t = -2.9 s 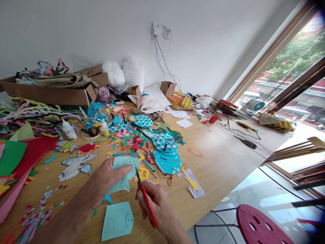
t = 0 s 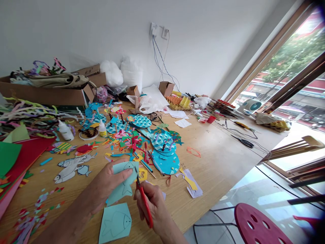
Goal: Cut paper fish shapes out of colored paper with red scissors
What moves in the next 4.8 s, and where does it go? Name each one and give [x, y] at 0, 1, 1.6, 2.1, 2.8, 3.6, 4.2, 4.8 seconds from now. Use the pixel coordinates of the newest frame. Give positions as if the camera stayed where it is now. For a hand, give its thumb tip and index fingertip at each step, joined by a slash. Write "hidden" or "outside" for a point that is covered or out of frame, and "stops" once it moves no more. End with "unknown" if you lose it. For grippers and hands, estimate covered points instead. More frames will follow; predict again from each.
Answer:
light blue paper with fish drawing, partly cut: [123, 181] [121, 182] [118, 183] [118, 185] stops
left hand: [135, 167]/[132, 162] [137, 170]/[134, 171] [134, 171]/[132, 168] [135, 172]/[132, 175] [134, 175]/[132, 175] [134, 175]/[133, 179] [134, 174]/[132, 177] [136, 177]/[132, 179]
right hand: [133, 189]/[139, 204] [132, 189]/[139, 205] [132, 192]/[141, 206] stops

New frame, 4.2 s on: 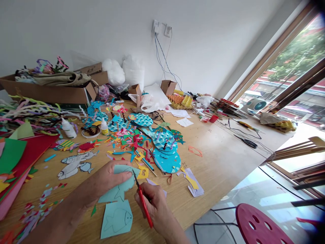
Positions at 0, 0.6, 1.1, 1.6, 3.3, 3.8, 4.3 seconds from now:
red-handled scissors: [141, 194] [142, 194] [141, 193] [142, 193] [133, 161] [126, 167] [120, 173]
light blue paper with fish drawing, partly cut: [118, 183] [119, 184] [119, 183] [120, 183] [96, 180] [98, 182] [100, 188]
left hand: [136, 172]/[133, 175] [137, 175]/[134, 177] [139, 173]/[133, 177] [134, 170]/[132, 167] [107, 166]/[105, 164] [110, 169]/[103, 170] [112, 175]/[106, 179]
right hand: [131, 192]/[144, 205] [132, 191]/[141, 207] [132, 191]/[143, 206] [131, 192]/[138, 205] [126, 155]/[126, 169] [113, 171]/[120, 172] [107, 183]/[115, 178]

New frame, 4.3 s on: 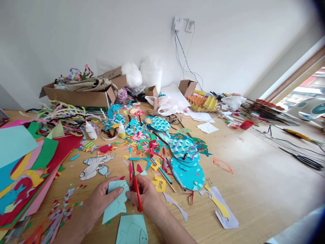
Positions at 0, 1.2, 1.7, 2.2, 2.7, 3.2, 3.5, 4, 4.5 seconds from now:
red-handled scissors: [136, 185] [136, 186] [136, 185] [138, 184] [153, 172] [174, 163] [172, 167] [175, 157] [167, 158]
light blue paper with fish drawing, partly cut: [116, 199] [118, 201] [116, 203] [118, 199] [132, 178] [151, 156] [140, 158] [143, 157] [125, 157]
right hand: [122, 195]/[130, 189] [123, 202]/[133, 193] [122, 203]/[133, 194] [124, 198]/[133, 191] [139, 179]/[146, 179] [159, 161]/[163, 164] [155, 165]/[158, 164] [158, 159]/[162, 157] [150, 157]/[154, 157]

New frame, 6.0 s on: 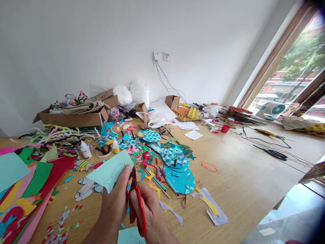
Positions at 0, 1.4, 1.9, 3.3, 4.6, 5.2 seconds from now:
red-handled scissors: [136, 193] [140, 193] [140, 194] [143, 196] [147, 200] [147, 200]
light blue paper with fish drawing, partly cut: [112, 171] [115, 171] [115, 172] [119, 173] [121, 171] [123, 171]
left hand: [129, 166]/[131, 170] [132, 165]/[133, 168] [132, 166]/[133, 171] [138, 167]/[138, 172] [136, 172]/[138, 176] unknown
right hand: [128, 187]/[129, 207] [134, 187]/[134, 205] [136, 189]/[136, 210] [138, 191]/[140, 211] [141, 196]/[144, 215] [139, 198]/[147, 216]

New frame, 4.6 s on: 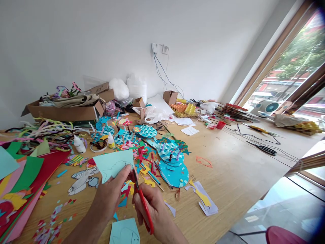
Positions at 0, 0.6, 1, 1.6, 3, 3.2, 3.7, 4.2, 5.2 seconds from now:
light blue paper with fish drawing, partly cut: [114, 165] [116, 166] [117, 166] [118, 166] hidden [122, 166] [125, 165] [121, 172] [116, 188]
right hand: [133, 190]/[136, 208] [132, 192]/[140, 209] [134, 196]/[146, 211] [135, 196]/[143, 214] [137, 198]/[146, 213] [138, 198]/[145, 213] [138, 193]/[144, 208] [140, 198]/[151, 211] [138, 196]/[144, 210]

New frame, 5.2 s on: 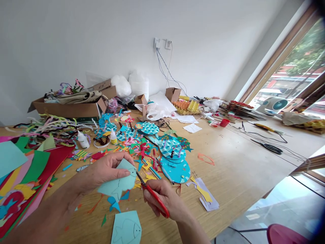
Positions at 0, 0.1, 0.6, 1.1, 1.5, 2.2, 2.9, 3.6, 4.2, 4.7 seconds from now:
red-handled scissors: [147, 190] [147, 190] [146, 190] [147, 191] [147, 191] [148, 192] [148, 193] [145, 198] [137, 172] [144, 161]
light blue paper with fish drawing, partly cut: [119, 181] [119, 182] [123, 179] [125, 183] [126, 185] [127, 187] [124, 189] [114, 191] [107, 193] [119, 170]
left hand: [134, 172]/[133, 167] [135, 171]/[132, 165] [137, 166]/[134, 167] [139, 168]/[131, 168] [140, 168]/[133, 171] [143, 170]/[137, 172] [141, 172]/[135, 175] [131, 180]/[128, 182] [121, 188]/[122, 187] [114, 153]/[120, 156]
right hand: [140, 190]/[146, 203] [140, 189]/[146, 203] [141, 187]/[143, 202] [142, 189]/[142, 203] [143, 188]/[141, 203] [141, 188]/[143, 204] [140, 190]/[146, 206] [139, 199]/[150, 209] [121, 186]/[132, 178] [131, 169]/[136, 165]

